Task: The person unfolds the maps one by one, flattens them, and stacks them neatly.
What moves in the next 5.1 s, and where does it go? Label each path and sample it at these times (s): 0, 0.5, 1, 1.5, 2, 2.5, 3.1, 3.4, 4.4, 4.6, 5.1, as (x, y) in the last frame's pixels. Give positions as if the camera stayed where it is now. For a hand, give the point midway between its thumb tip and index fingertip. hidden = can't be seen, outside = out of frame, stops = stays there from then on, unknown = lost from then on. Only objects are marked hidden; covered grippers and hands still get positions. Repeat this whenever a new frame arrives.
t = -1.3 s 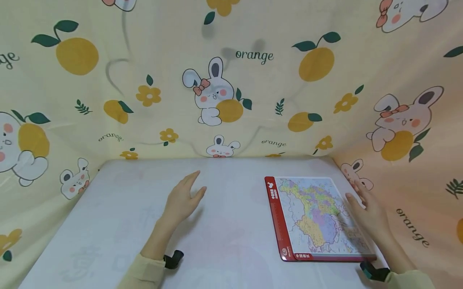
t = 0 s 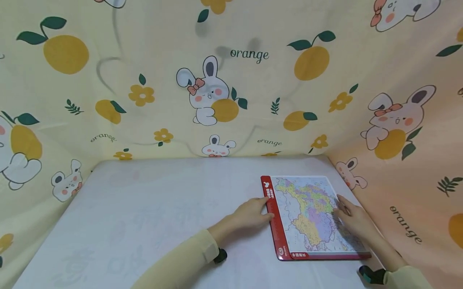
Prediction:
red-bordered folding China map: (312, 214) (312, 214) (314, 213) (318, 209) (315, 205) (311, 196) (299, 184) (292, 179) (248, 182) (237, 183) (210, 193)
left hand: (275, 206) (278, 203) (278, 197) (279, 197) (275, 192) (264, 185) (239, 176) (220, 174) (146, 169) (127, 168) (91, 181)
right hand: (339, 200) (342, 197) (350, 194) (355, 194) (355, 193) (353, 184) (353, 166) (357, 158) (363, 155) (358, 157) (324, 172)

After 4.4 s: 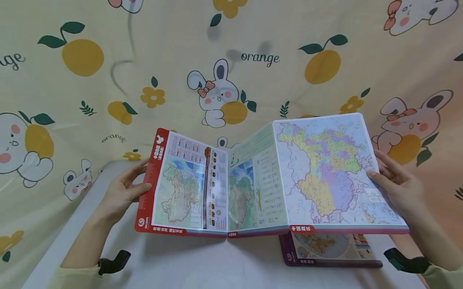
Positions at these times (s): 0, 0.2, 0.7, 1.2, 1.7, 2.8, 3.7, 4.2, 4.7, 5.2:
red-bordered folding China map: (257, 185) (246, 186) (219, 195) (196, 214) (193, 218) (189, 221) (189, 217) (189, 204) (189, 194) (189, 193)
left hand: (156, 170) (138, 168) (102, 180) (82, 198) (85, 214) (111, 222) (163, 235) (165, 220) (166, 208) (168, 207)
right hand: (375, 159) (370, 162) (334, 177) (303, 195) (295, 205) (284, 217) (253, 236) (251, 220) (247, 208) (248, 205)

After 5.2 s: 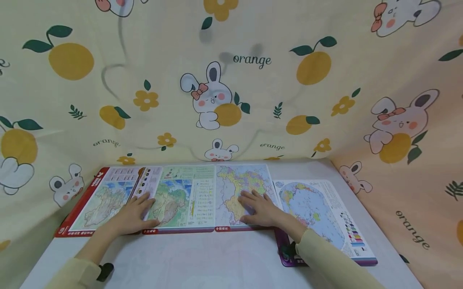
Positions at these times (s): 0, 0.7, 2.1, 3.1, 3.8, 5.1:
purple-bordered folding world map: (321, 218) (321, 218) (320, 218) (324, 215) (325, 209) (317, 183)
left hand: (163, 211) (217, 205) (288, 246) (298, 228) (291, 216) (266, 195)
right hand: (244, 207) (272, 196) (351, 223) (372, 212) (370, 210) (378, 189)

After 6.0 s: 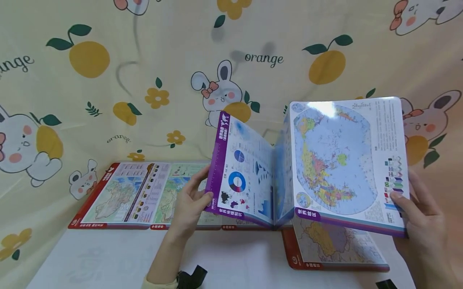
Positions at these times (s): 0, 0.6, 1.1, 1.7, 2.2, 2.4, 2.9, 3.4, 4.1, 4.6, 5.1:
purple-bordered folding world map: (293, 170) (259, 172) (232, 175) (211, 181) (206, 191) (206, 193) (205, 192) (199, 192) (192, 193) stops
left hand: (215, 178) (152, 177) (109, 183) (92, 189) (93, 200) (95, 203) (104, 209) (116, 210) (118, 209) (121, 208) (161, 192)
right hand: (404, 177) (394, 179) (362, 179) (324, 180) (307, 189) (303, 193) (296, 200) (288, 204) (280, 208) (282, 206) (299, 196)

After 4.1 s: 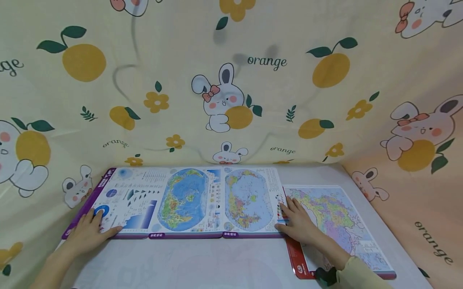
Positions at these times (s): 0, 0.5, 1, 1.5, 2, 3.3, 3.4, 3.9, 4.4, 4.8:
red-bordered folding China map: (334, 227) (334, 227) (334, 227) (334, 227) (334, 227) (338, 231) (339, 230) (345, 232) (351, 230) (355, 223)
left hand: (115, 218) (119, 216) (160, 200) (220, 201) (275, 221) (311, 258) (311, 255) (314, 243) (316, 245) (312, 237)
right hand: (282, 214) (283, 212) (302, 202) (347, 210) (367, 228) (375, 234) (380, 233) (388, 238) (398, 241) (402, 233)

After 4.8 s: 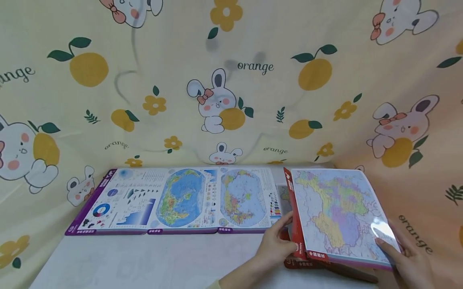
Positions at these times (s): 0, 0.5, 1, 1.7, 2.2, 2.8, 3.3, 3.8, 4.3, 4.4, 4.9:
red-bordered folding China map: (338, 214) (334, 196) (318, 176) (256, 163) (234, 165) (210, 176) (202, 193) (200, 197) (193, 196) (190, 197) (186, 198)
left hand: (299, 229) (286, 210) (256, 193) (174, 176) (121, 173) (87, 190) (92, 209) (99, 214) (112, 215) (115, 215) unknown
right hand: (385, 226) (389, 210) (386, 189) (370, 172) (356, 172) (322, 182) (303, 192) (296, 198) (288, 200) (286, 201) (278, 207)

